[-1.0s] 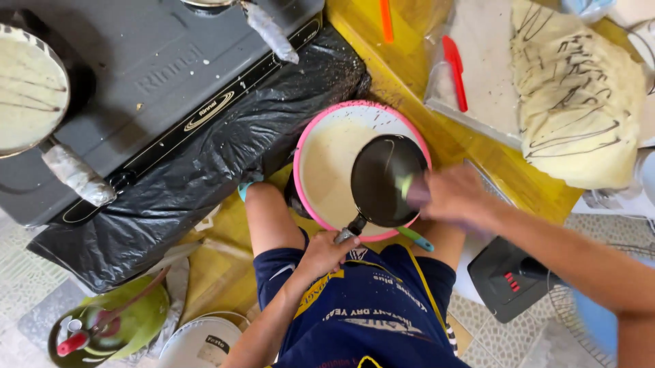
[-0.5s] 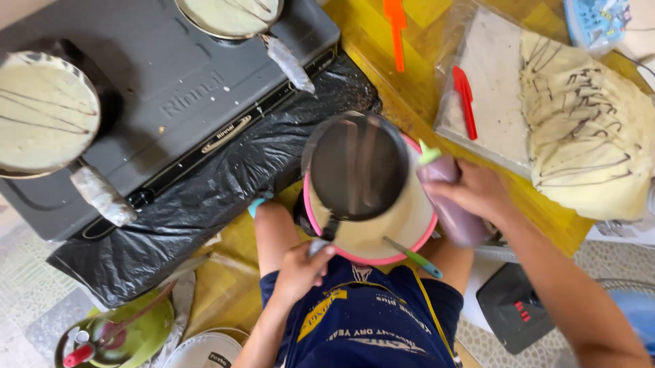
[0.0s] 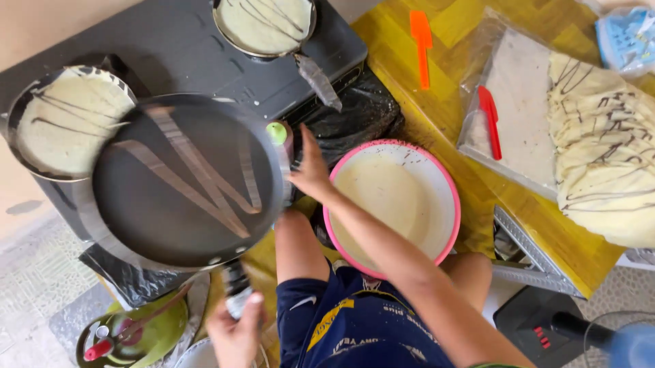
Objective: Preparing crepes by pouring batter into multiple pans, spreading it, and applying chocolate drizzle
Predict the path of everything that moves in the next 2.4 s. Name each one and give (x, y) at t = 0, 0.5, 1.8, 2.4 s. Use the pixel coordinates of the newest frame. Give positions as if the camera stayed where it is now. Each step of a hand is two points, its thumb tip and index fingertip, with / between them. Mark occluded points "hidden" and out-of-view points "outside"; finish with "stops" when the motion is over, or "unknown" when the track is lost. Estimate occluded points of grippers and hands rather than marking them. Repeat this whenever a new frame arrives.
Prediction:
small black frying pan: (184, 184) (370, 210) (373, 173) (419, 213)
ladle with green handle: (423, 257) (417, 244) (445, 181) (459, 208)
left hand: (257, 296)/(257, 309) (340, 262)/(323, 273) (348, 237)/(354, 253) (392, 236)/(380, 252)
right hand: (284, 176)/(304, 133) (446, 264)/(446, 263) (493, 235)/(491, 218) (491, 263)/(496, 243)

